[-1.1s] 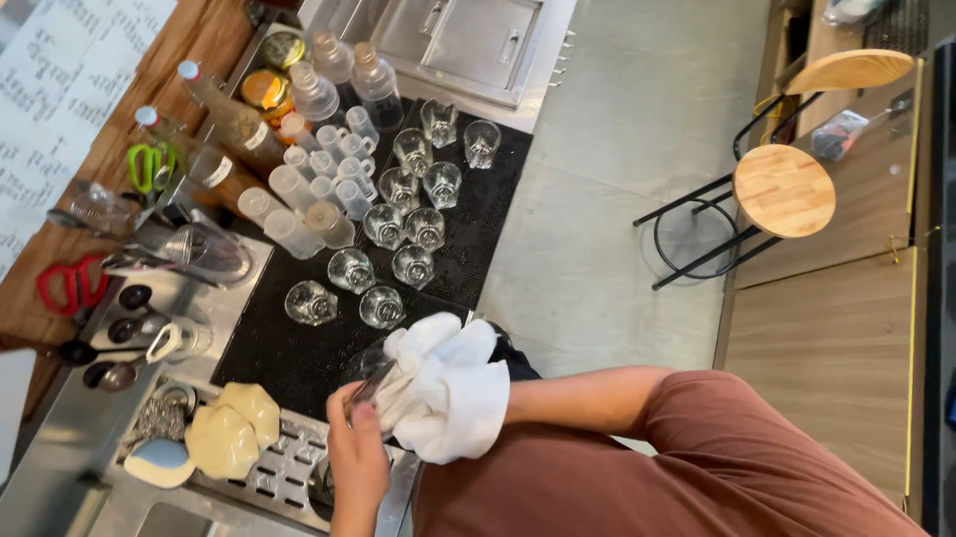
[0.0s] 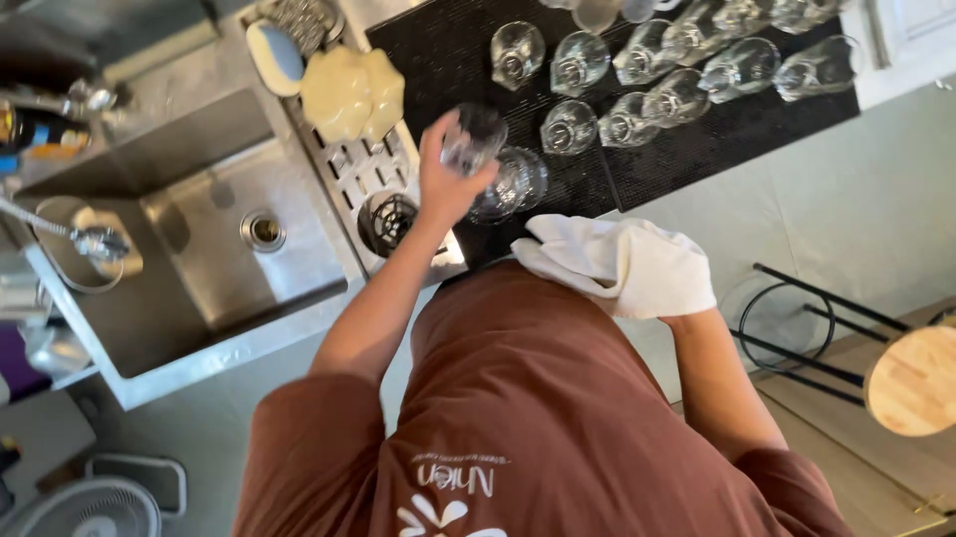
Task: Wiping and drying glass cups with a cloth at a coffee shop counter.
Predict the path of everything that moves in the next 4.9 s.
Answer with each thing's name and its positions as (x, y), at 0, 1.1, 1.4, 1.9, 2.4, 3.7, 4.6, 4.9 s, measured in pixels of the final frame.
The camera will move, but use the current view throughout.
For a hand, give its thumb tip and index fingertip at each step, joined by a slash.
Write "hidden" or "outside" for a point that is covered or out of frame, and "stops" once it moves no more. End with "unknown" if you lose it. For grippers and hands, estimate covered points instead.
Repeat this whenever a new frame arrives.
white cloth: (624, 265) (570, 271) (472, 168) (422, 143) (458, 166) (495, 204) (497, 211) (523, 268)
small clear glass dish: (472, 139) (501, 185) stops
large yellow scalloped bowl: (338, 94) (376, 76) (418, 114) (415, 78) hidden (473, 153) (443, 172) (418, 95)
left hand: (493, 165)/(454, 116) (356, 87)/(334, 77) (339, 172)/(361, 157) (330, 250)/(312, 222) (384, 202)/(377, 164) (432, 200)/(439, 181) (410, 184)/(402, 156) (395, 113)/(392, 93)
right hand: (600, 294)/(607, 252) (507, 262)/(503, 248) (423, 204)/(428, 179) (415, 114)/(416, 81) (358, 225)/(357, 196) (439, 217)/(446, 166) (458, 223)/(464, 194) (506, 275)/(513, 274)

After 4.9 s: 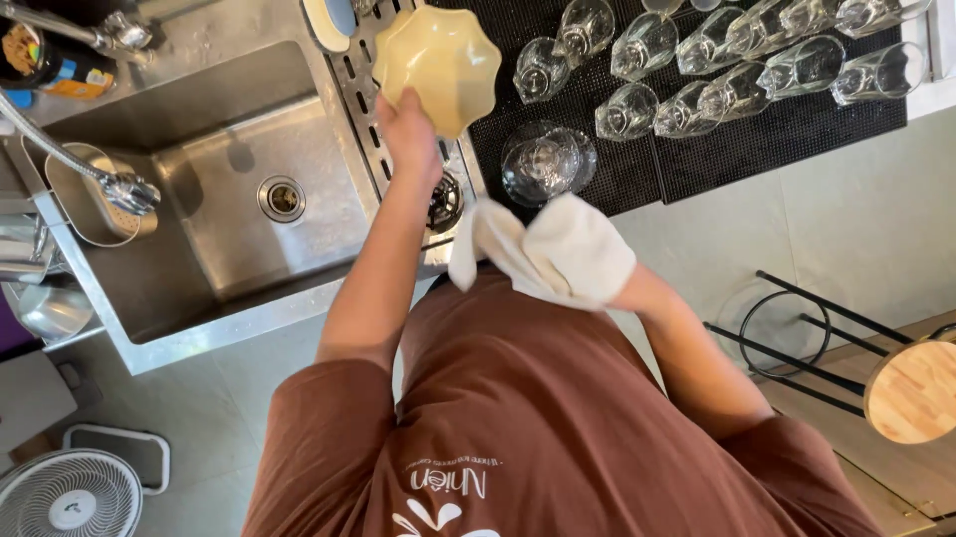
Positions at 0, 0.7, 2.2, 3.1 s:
white cloth: (550, 251) (586, 280) (392, 217) (469, 201)
large yellow scalloped bowl: (436, 67) (506, 27) stops
small yellow scalloped bowl: (413, 48) (413, 48) (388, 258) (474, 169)
left hand: (410, 85)/(407, 63) (458, 103)/(402, 19) (346, 227)/(390, 183) (427, 202)/(416, 176)
right hand: (532, 257)/(539, 256) (575, 310)/(580, 279) (390, 213)/(364, 181) (478, 182)/(481, 159)

